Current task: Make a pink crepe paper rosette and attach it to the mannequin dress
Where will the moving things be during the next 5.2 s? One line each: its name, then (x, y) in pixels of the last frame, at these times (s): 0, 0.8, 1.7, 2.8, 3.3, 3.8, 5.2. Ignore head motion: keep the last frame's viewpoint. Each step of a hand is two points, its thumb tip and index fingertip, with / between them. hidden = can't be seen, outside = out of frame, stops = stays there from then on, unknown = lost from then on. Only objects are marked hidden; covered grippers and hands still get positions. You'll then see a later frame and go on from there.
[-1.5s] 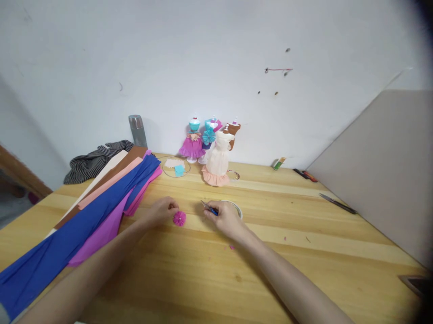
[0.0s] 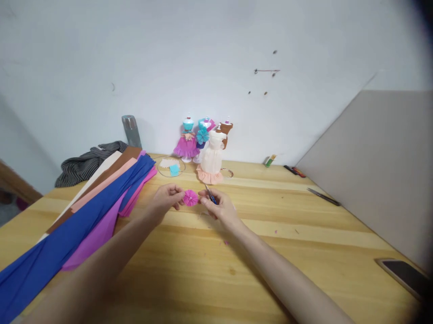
pink crepe paper rosette: (191, 198) (219, 190) (211, 155) (217, 150) stops
blue thread snips: (211, 195) (232, 184) (250, 160) hidden (231, 150) stops
left hand: (188, 194)/(183, 197) (215, 191)/(209, 190) (208, 156)/(202, 157) (213, 149)/(211, 150) (213, 150)/(211, 150) (218, 151)/(207, 134) (218, 150)/(211, 133)
right hand: (199, 199)/(199, 197) (218, 187)/(223, 192) (232, 160)/(236, 161) unknown

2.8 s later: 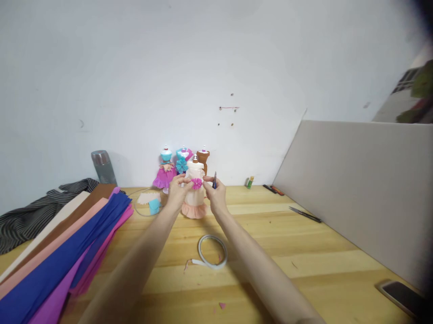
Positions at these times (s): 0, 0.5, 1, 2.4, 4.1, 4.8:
left hand: (193, 182)/(192, 182) (194, 182)/(191, 182) (198, 184)/(186, 166) (198, 181)/(190, 164) unknown

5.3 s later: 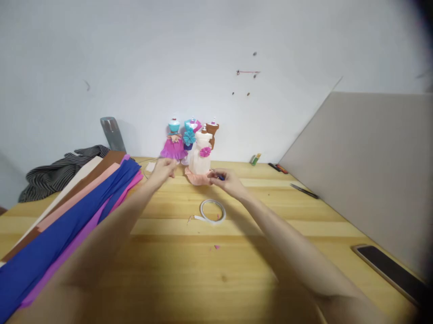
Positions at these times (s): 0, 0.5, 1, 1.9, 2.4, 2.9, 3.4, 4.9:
pink crepe paper rosette: (205, 152) (205, 152) (205, 152) (205, 152) (205, 152) (202, 162) (187, 183) (161, 218)
blue thread snips: (220, 176) (218, 221) (211, 206) (230, 171) (214, 161) (208, 170) (198, 190) (220, 208)
white tape roll: (212, 211) (210, 212) (195, 201) (217, 205) stops
mini mannequin in cream dress with peach ruffle: (200, 157) (200, 157) (200, 157) (200, 159) (201, 160) (194, 170) (180, 192) (180, 235)
left hand: (178, 160)/(175, 171) (189, 229)/(195, 229) (190, 222)/(185, 235) (196, 164)/(196, 150) (202, 160)/(201, 157) (198, 170)/(196, 169) (184, 190)/(182, 189) (181, 181)/(194, 187)
right hand: (211, 179)/(210, 179) (220, 225)/(216, 226) (202, 211)/(205, 212) (220, 173)/(219, 171) (206, 165)/(207, 160) (196, 172)/(200, 170) (183, 194)/(183, 185) (202, 207)/(197, 198)

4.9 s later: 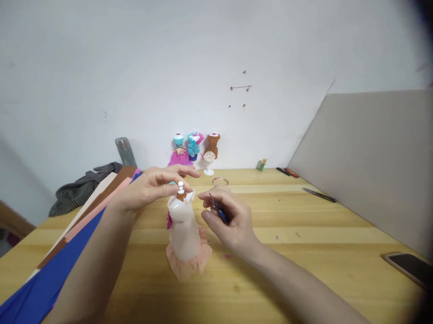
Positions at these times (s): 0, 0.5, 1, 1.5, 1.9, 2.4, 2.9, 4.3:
pink crepe paper rosette: (169, 220) (165, 225) (165, 225) (165, 235) (172, 246) (166, 245) (167, 263) (180, 258)
blue thread snips: (219, 210) (211, 215) (209, 215) (225, 194) (217, 195) (187, 183) (184, 195) (200, 205)
mini mannequin in cream dress with peach ruffle: (185, 232) (167, 248) (158, 257) (154, 259) (138, 273) hidden hidden (100, 299)
left hand: (184, 187)/(195, 193) (182, 194)/(191, 203) (182, 195)/(191, 203) (186, 201)/(194, 207) (189, 201)/(187, 203) (176, 198)/(186, 201) (165, 214)/(169, 216) (181, 216)/(181, 219)
right hand: (204, 210)/(199, 202) (194, 210)/(187, 211) (198, 213)/(190, 219) (206, 198)/(205, 201) (194, 196)/(191, 193) (172, 189)/(177, 196) (171, 209)/(160, 204) (194, 203)/(193, 203)

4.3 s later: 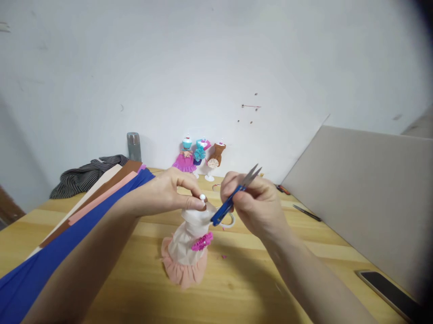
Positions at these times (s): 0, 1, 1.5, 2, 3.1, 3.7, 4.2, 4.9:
pink crepe paper rosette: (202, 242) (207, 259) (204, 252) (205, 237) (204, 233) (200, 191) (203, 187) (207, 187)
blue thread snips: (235, 196) (238, 228) (257, 198) (229, 178) (222, 181) (210, 156) (213, 153) (216, 155)
mini mannequin in cream dress with peach ruffle: (190, 241) (194, 250) (193, 244) (197, 236) (196, 234) (194, 195) (196, 193) (198, 192)
left hand: (206, 207)/(205, 210) (211, 226)/(218, 229) (208, 216)/(211, 219) (211, 198)/(209, 187) (197, 201)/(203, 202) (180, 192)/(181, 194) (189, 197)/(191, 190) (182, 207)/(186, 200)
right hand: (233, 194)/(226, 195) (242, 229)/(243, 248) (257, 204)/(250, 214) (207, 182)/(212, 190) (205, 182)/(210, 190) (200, 155)/(206, 162) (203, 154)/(205, 159) (204, 158)/(204, 160)

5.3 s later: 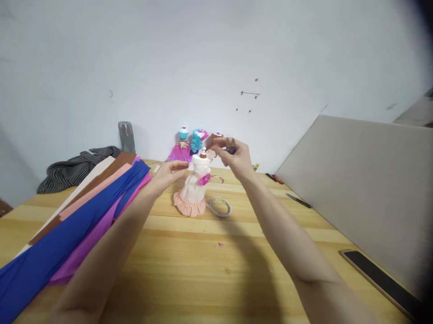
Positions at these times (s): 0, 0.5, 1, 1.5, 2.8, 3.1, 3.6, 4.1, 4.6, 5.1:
pink crepe paper rosette: (204, 180) (204, 180) (203, 180) (205, 181) (201, 172) (198, 177) (196, 175) (197, 174) (196, 172) (194, 169)
blue thread snips: (230, 148) (224, 172) (222, 179) (214, 188) (218, 177) (215, 179) (211, 179) stops
left hand: (189, 172)/(189, 166) (207, 146)/(207, 147) (205, 150)/(206, 153) (205, 151)/(206, 154) unknown
right hand: (215, 148)/(213, 144) (211, 178)/(208, 172) (207, 182)/(211, 184) (207, 185)/(209, 181) (208, 173)/(206, 173) (205, 174)/(201, 176) (204, 174)/(201, 176) (205, 174)/(206, 179) (202, 173)/(205, 180) (202, 174)/(202, 181)

